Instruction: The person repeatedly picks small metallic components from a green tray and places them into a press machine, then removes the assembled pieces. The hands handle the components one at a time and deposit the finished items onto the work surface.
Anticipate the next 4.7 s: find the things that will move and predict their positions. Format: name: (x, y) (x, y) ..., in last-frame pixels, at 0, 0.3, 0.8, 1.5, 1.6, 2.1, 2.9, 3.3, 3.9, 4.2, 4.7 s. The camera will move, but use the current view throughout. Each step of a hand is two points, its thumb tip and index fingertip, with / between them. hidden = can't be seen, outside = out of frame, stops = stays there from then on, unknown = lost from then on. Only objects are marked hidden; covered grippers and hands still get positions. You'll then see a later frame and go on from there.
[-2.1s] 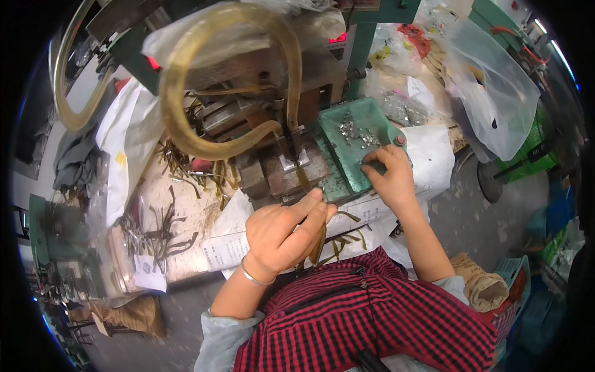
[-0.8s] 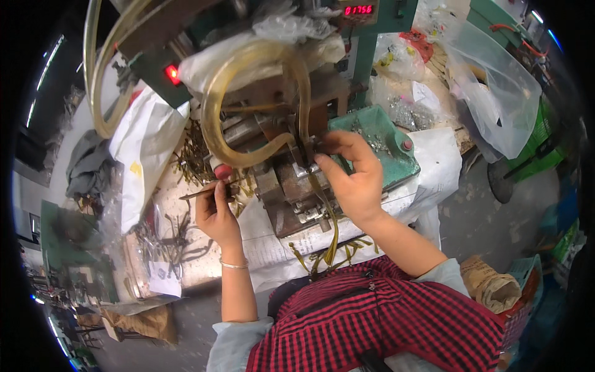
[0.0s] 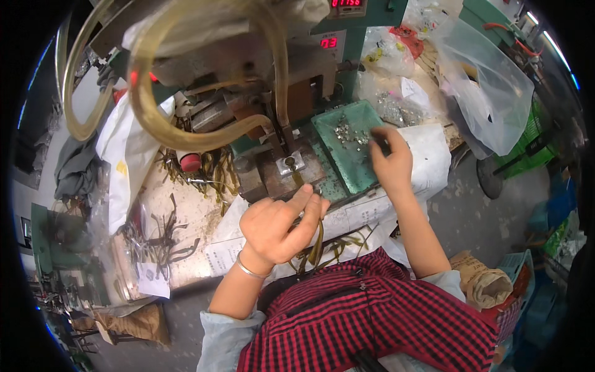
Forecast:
olive plastic eyeglass temple: (304, 189) (312, 207) (316, 207) (316, 207) (316, 207) hidden hidden hidden hidden hidden hidden
olive plastic eyeglass temple: hidden hidden hidden (196, 188) (200, 190) (303, 188) (320, 205) (320, 205) (320, 205) hidden hidden
olive plastic eyeglass temple: hidden hidden hidden hidden hidden hidden hidden hidden (178, 201) (262, 202) (301, 185)
left hand: (322, 198)/(318, 197) (309, 214)/(311, 204) (206, 183)/(207, 178) (212, 180)/(212, 179) (209, 186)/(206, 184) (319, 202)/(318, 202) (214, 188)/(209, 185) (211, 189)/(206, 191) (202, 191)/(199, 187) (286, 210)/(285, 202) (313, 202)/(318, 196)
right hand: (375, 137)/(378, 123) (351, 148)/(354, 143) (360, 142)/(362, 136) (301, 152)/(309, 124) (299, 152)/(311, 119) (354, 135)/(364, 104) (364, 153)/(365, 146) (389, 163)/(389, 158) (301, 153)/(312, 127) (299, 177)/(305, 127) (387, 133)/(394, 112)

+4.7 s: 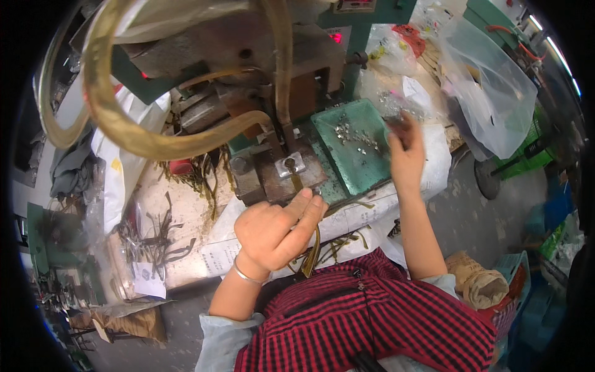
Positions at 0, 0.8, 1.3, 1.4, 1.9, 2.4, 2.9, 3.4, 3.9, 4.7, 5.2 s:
olive plastic eyeglass temple: (301, 189) (316, 211) (316, 211) (316, 211) hidden hidden hidden hidden hidden hidden hidden
olive plastic eyeglass temple: hidden hidden hidden hidden (251, 208) (302, 190) (315, 212) (315, 212) (315, 212) hidden hidden
olive plastic eyeglass temple: hidden hidden hidden hidden hidden hidden hidden hidden (204, 199) (302, 189) (315, 212)
left hand: (313, 206)/(318, 200) (197, 174)/(188, 169) (208, 175)/(199, 177) (205, 175)/(198, 175) (273, 216)/(257, 212) (323, 207)/(320, 204) (271, 236)/(267, 230) (201, 175)/(192, 175) (210, 202)/(204, 196) (312, 201)/(313, 201) (257, 223)/(257, 219)
right hand: (388, 134)/(395, 113) (366, 149)/(365, 142) (346, 162)/(343, 151) (317, 154)/(315, 141) (295, 174)/(307, 124) (369, 150)/(370, 137) (370, 156)/(370, 153) (370, 157)/(371, 150) (308, 153)/(310, 136) (380, 137)/(382, 119) (363, 155)/(364, 151)

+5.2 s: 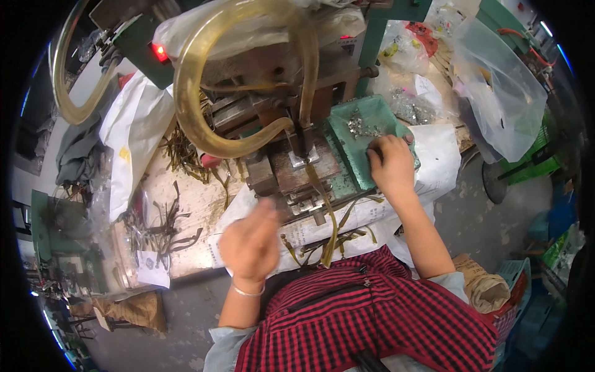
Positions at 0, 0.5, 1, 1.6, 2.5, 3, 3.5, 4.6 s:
olive plastic eyeglass temple: hidden hidden (228, 175) hidden hidden (221, 275) (283, 236) (314, 181)
bunch of olive eyeglass temples: (330, 242) (330, 242) (330, 242) (330, 242) (325, 244) (334, 229) hidden hidden
left hand: (267, 215)/(267, 210) (230, 171)/(221, 176) (227, 173)/(225, 169) (196, 185)/(197, 180) (284, 257)/(285, 243) (226, 272)/(231, 266) (273, 241)/(270, 236) (333, 201)/(332, 194)
right hand: (375, 151)/(376, 147) (395, 151)/(394, 145) (323, 146)/(324, 129) (346, 165)/(361, 122) (350, 250)/(341, 240) (342, 235)/(334, 224) (367, 222)/(363, 201) (381, 143)/(381, 125)

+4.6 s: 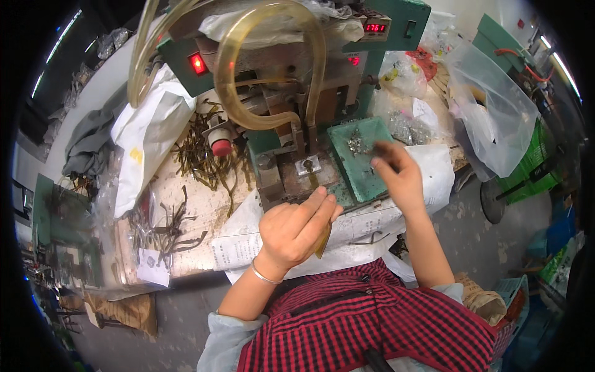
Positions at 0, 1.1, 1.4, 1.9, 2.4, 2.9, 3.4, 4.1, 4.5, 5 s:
olive plastic eyeglass temple: (316, 188) (329, 208) (329, 208) (329, 208) hidden hidden hidden hidden hidden hidden
olive plastic eyeglass temple: hidden (206, 162) (213, 175) (196, 185) (317, 189) (324, 206) (324, 206) (324, 206) hidden hidden
olive plastic eyeglass temple: hidden hidden hidden hidden hidden hidden hidden (213, 191) (276, 211) (314, 196)
left hand: (332, 207)/(332, 199) (202, 168)/(201, 162) (218, 178)/(216, 172) (210, 182)/(213, 183) (330, 206)/(331, 202) (315, 225)/(316, 215) (204, 190)/(200, 190) (224, 185)/(224, 178) (306, 222)/(300, 213) (330, 207)/(331, 202)
right hand: (377, 160)/(378, 144) (387, 170)/(384, 164) (395, 187)/(394, 181) (316, 160)/(327, 135) (369, 146)/(376, 118) (373, 172)/(376, 168) (372, 160)/(372, 154) (319, 160)/(326, 141) (318, 187)/(323, 141) (374, 166)/(373, 157)

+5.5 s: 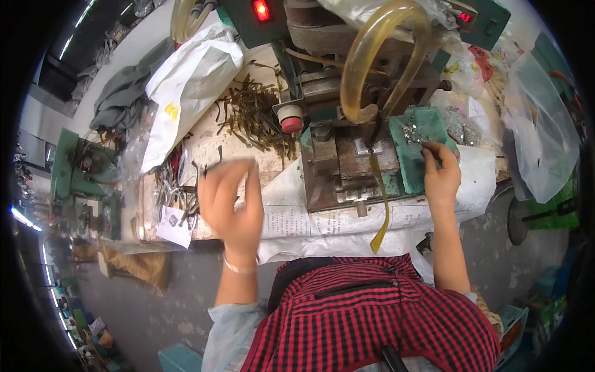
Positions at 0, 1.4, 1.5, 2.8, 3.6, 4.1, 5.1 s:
olive plastic eyeglass temple: hidden (359, 178) (359, 173) (369, 200) hidden hidden hidden
olive plastic eyeglass temple: hidden hidden hidden hidden (300, 171) (373, 173) (380, 196)
left hand: (257, 167)/(255, 164) (379, 204)/(380, 196) (379, 201)/(381, 194) (243, 153)/(246, 146) (323, 182)/(317, 179) (379, 196)/(385, 191) (228, 159)/(220, 154)
right hand: (427, 151)/(427, 146) (389, 153)/(395, 108) (402, 145)/(410, 107) (441, 169)/(442, 163) (371, 155)/(388, 116) (429, 152)/(431, 141) (447, 174)/(448, 167)

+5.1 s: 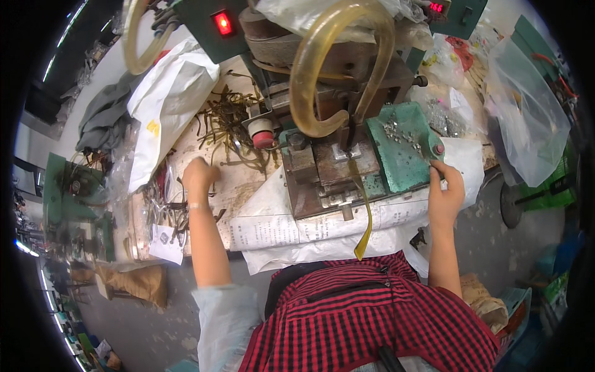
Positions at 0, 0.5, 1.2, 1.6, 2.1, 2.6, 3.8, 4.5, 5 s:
olive plastic eyeglass temple: hidden (234, 168) (352, 176) (358, 186) (359, 198) (359, 198) hidden hidden hidden
olive plastic eyeglass temple: hidden hidden hidden hidden hidden (231, 150) (350, 175) (359, 196) (359, 196)
left hand: (213, 170)/(205, 166) (250, 163)/(249, 165) (368, 195)/(366, 193) (359, 206)/(363, 197) (232, 161)/(235, 156) (238, 168)/(239, 160) (366, 193)/(362, 192) (228, 158)/(232, 150) (245, 148)/(241, 144)
right hand: (433, 169)/(433, 162) (354, 142)/(364, 121) (420, 128)/(433, 106) (403, 153)/(407, 150) (408, 143)/(408, 135) (402, 155)/(402, 147) (419, 159)/(423, 148) (412, 148)/(411, 141) (385, 146)/(386, 135)

